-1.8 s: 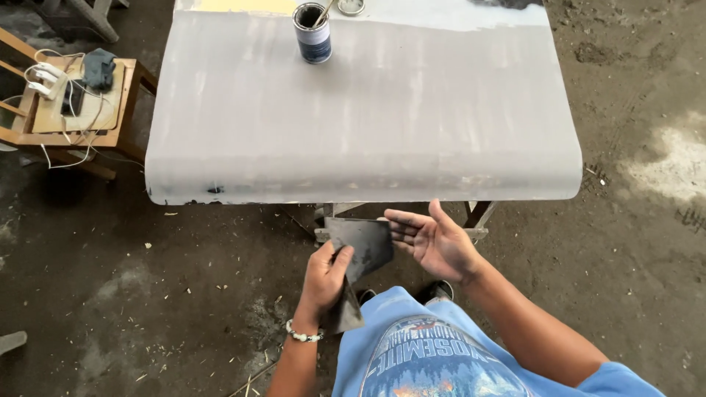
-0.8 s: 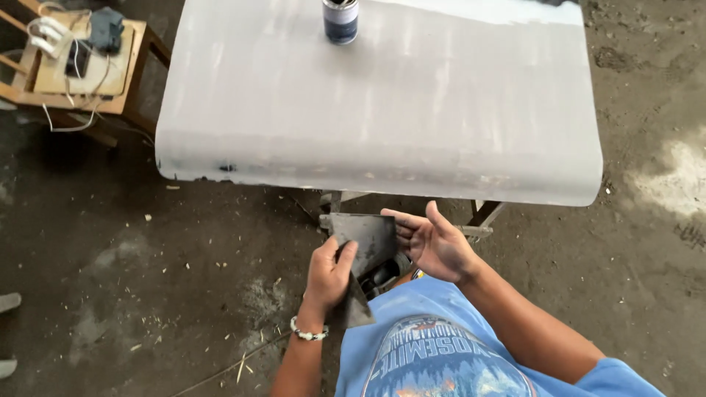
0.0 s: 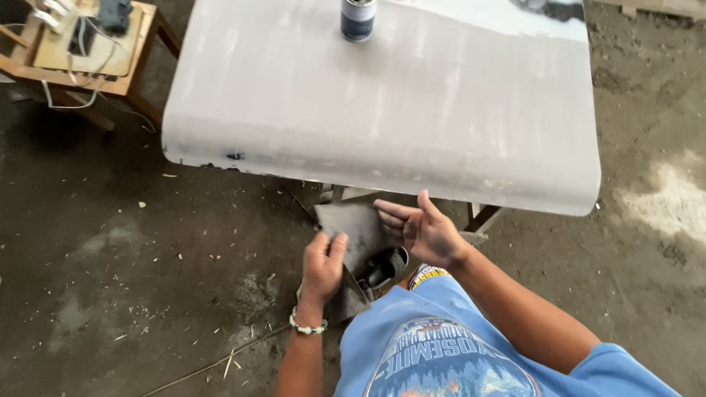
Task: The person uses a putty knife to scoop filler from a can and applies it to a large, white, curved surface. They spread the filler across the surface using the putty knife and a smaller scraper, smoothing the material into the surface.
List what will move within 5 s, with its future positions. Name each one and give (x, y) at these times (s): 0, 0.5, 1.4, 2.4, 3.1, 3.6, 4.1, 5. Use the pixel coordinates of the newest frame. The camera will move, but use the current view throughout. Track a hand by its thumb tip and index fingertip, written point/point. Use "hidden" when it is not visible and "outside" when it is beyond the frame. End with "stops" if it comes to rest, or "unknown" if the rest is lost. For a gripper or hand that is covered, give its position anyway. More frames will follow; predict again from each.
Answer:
filler-stained grey metal scraper: (353, 229) (363, 248) (364, 190) (324, 161) (291, 150) (274, 137) (273, 153) (314, 172)
dark metal scraper: (351, 298) (351, 314) (362, 237) (335, 189) (301, 190) hidden hidden (386, 77)
left hand: (343, 235)/(344, 240) (351, 252)/(354, 252) (353, 188)/(361, 184) (314, 161)/(319, 164) (280, 148)/(286, 151) (272, 137)/(278, 139) (261, 153)/(264, 158) (306, 171)/(309, 172)
right hand: (424, 190)/(375, 204) (392, 189)/(334, 221) (383, 137)/(336, 158) (369, 206)/(353, 210) (323, 232)/(336, 228) (300, 143)/(289, 127) (314, 152)/(300, 133) (385, 49)/(377, 59)

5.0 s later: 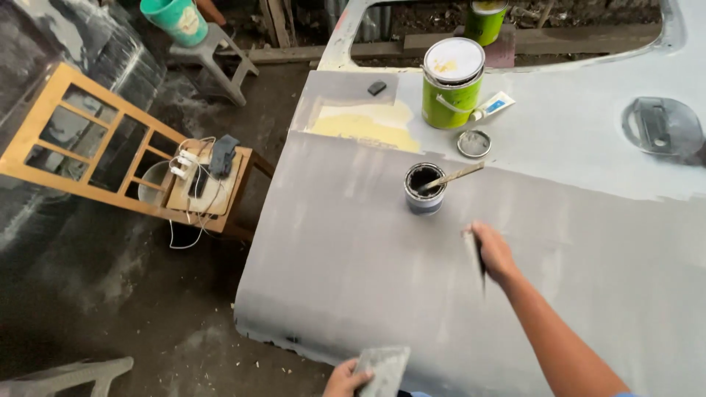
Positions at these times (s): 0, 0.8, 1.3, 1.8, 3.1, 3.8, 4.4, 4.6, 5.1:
filler-stained grey metal scraper: (384, 369) (395, 225) (396, 195) (411, 188) (405, 177) (403, 191) (392, 236) (396, 287) (422, 356)
dark metal scraper: (478, 260) (473, 215) (485, 216) (494, 250) (492, 239) (499, 222) (466, 298) (461, 359) outside
wooden stirring stick: (450, 178) (458, 176) (474, 170) (466, 196) (475, 184) (480, 165) (453, 163) stops
left hand: (373, 373)/(378, 364) (379, 211)/(384, 210) (375, 184)/(377, 185) (383, 178)/(395, 178) (379, 171)/(386, 169) (375, 181)/(387, 180) (367, 226)/(381, 223) (377, 279)/(391, 268) (398, 351)/(394, 365)
right hand: (476, 225)/(465, 232) (465, 171)/(463, 173) (489, 170)/(481, 167) (486, 202)/(475, 195) (505, 176)/(482, 190) (513, 152)/(492, 166) (491, 269)/(461, 279) (477, 349)/(463, 343) outside

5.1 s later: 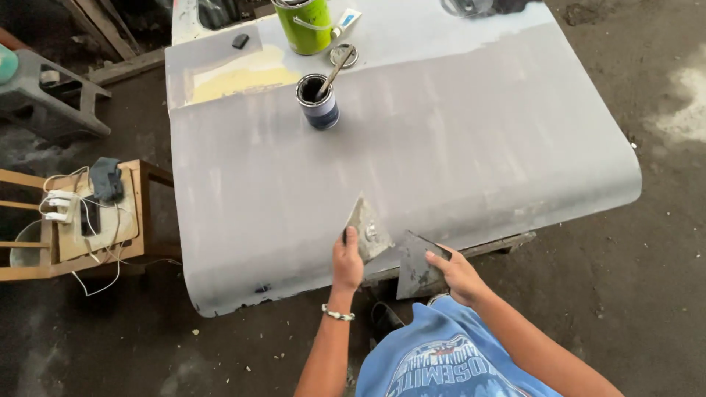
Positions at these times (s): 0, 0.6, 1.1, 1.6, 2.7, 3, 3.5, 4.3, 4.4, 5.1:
filler-stained grey metal scraper: (368, 233) (440, 226) (435, 193) (437, 181) (362, 233) (360, 223) (390, 217) (401, 225) (399, 226) (388, 206)
dark metal scraper: (419, 268) (450, 219) (468, 174) (480, 197) (399, 185) (388, 209) (431, 235) (419, 139) (412, 134) (401, 137)
left hand: (348, 236)/(351, 253) (439, 233)/(430, 209) (413, 193)/(417, 184) (427, 185)/(430, 185) (335, 237)/(346, 230) (332, 227)/(342, 214) (377, 225)/(386, 222) (386, 223)/(397, 232) (383, 228)/(398, 242) (380, 207)/(382, 203)
right hand: (428, 256)/(421, 250) (455, 211)/(446, 210) (478, 180)/(464, 170) (486, 184)/(476, 185) (411, 182)/(402, 171) (396, 219)/(380, 205) (440, 225)/(431, 220) (432, 138)/(420, 136) (424, 133)/(413, 134) (416, 136)/(402, 136)

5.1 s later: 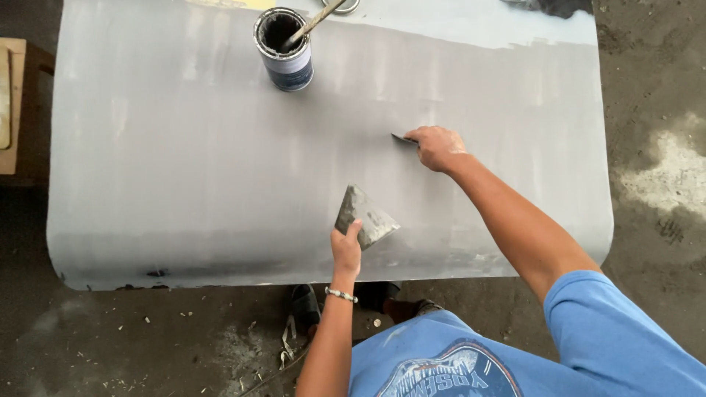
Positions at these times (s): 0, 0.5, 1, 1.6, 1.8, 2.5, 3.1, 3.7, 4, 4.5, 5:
filler-stained grey metal scraper: (364, 219) (352, 216) (344, 218) (341, 220) (342, 217) (342, 223) (347, 219) (354, 189) (353, 197) stops
dark metal scraper: (405, 140) (398, 187) (414, 224) (403, 219) (405, 220) (415, 231) (410, 116) (404, 115) (402, 182) (420, 244) (458, 238)
left hand: (355, 218)/(358, 213) (344, 217)/(344, 209) (334, 219)/(335, 211) (332, 222)/(333, 213) (332, 220)/(334, 214) (333, 223)/(335, 215) (337, 217)/(339, 215) (345, 196)/(342, 211) (346, 199)/(347, 196) (347, 199)/(346, 188) (345, 204)/(345, 192)
right hand: (424, 146)/(407, 138) (412, 194)/(398, 184) (420, 236)/(405, 222) (421, 226)/(404, 215) (420, 232)/(405, 219) (432, 244)/(412, 228) (430, 124)/(409, 116) (430, 123)/(404, 114) (421, 187)/(400, 178) (420, 261)/(405, 241) (471, 248)/(447, 229)

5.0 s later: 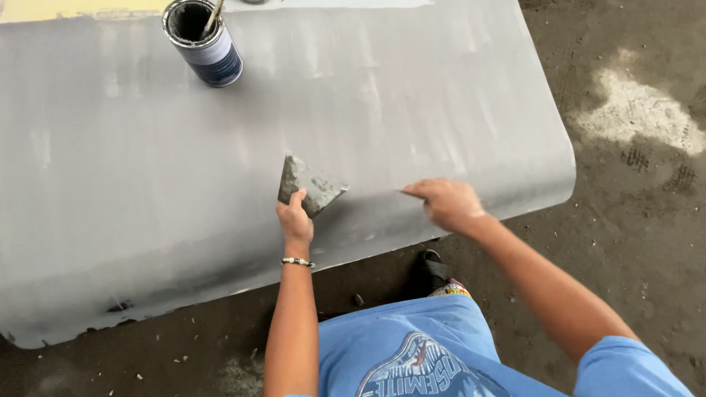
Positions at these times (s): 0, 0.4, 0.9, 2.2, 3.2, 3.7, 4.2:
dark metal scraper: (415, 194) (421, 169) (439, 213) (437, 225) (466, 212) (459, 205) (453, 197)
right hand: (429, 200)/(403, 189) (443, 171)/(417, 168) (442, 229)/(425, 208) (453, 228)/(420, 220) (471, 226)/(454, 210) (471, 218)/(449, 205) (462, 209)/(442, 198)

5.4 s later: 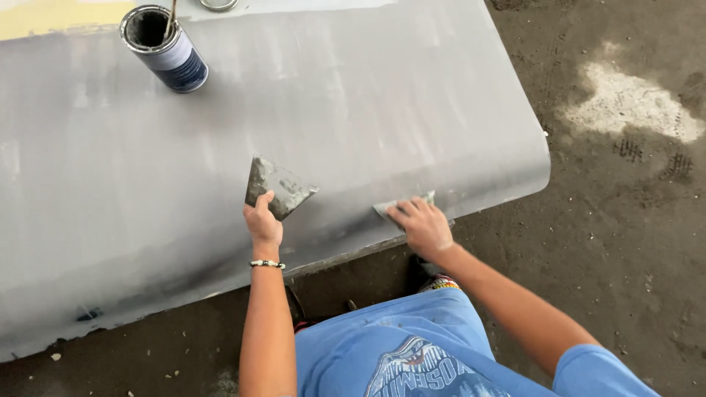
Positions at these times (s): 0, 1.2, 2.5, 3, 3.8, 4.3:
filler-stained grey metal scraper: (278, 189) (276, 190) (306, 279) (311, 276) (268, 255) (240, 159)
dark metal scraper: (400, 208) (378, 217) (364, 271) (353, 241) (302, 229) (256, 73)
left hand: (267, 193)/(263, 183) (267, 196)/(265, 185) (294, 288)/(292, 275) (297, 281)/(302, 270) (250, 256)/(253, 247) (224, 154)/(233, 154)
right hand: (407, 221)/(390, 210) (384, 230)/(366, 216) (379, 278)/(361, 271) (361, 244)/(349, 229) (303, 233)/(299, 228) (264, 77)/(255, 70)

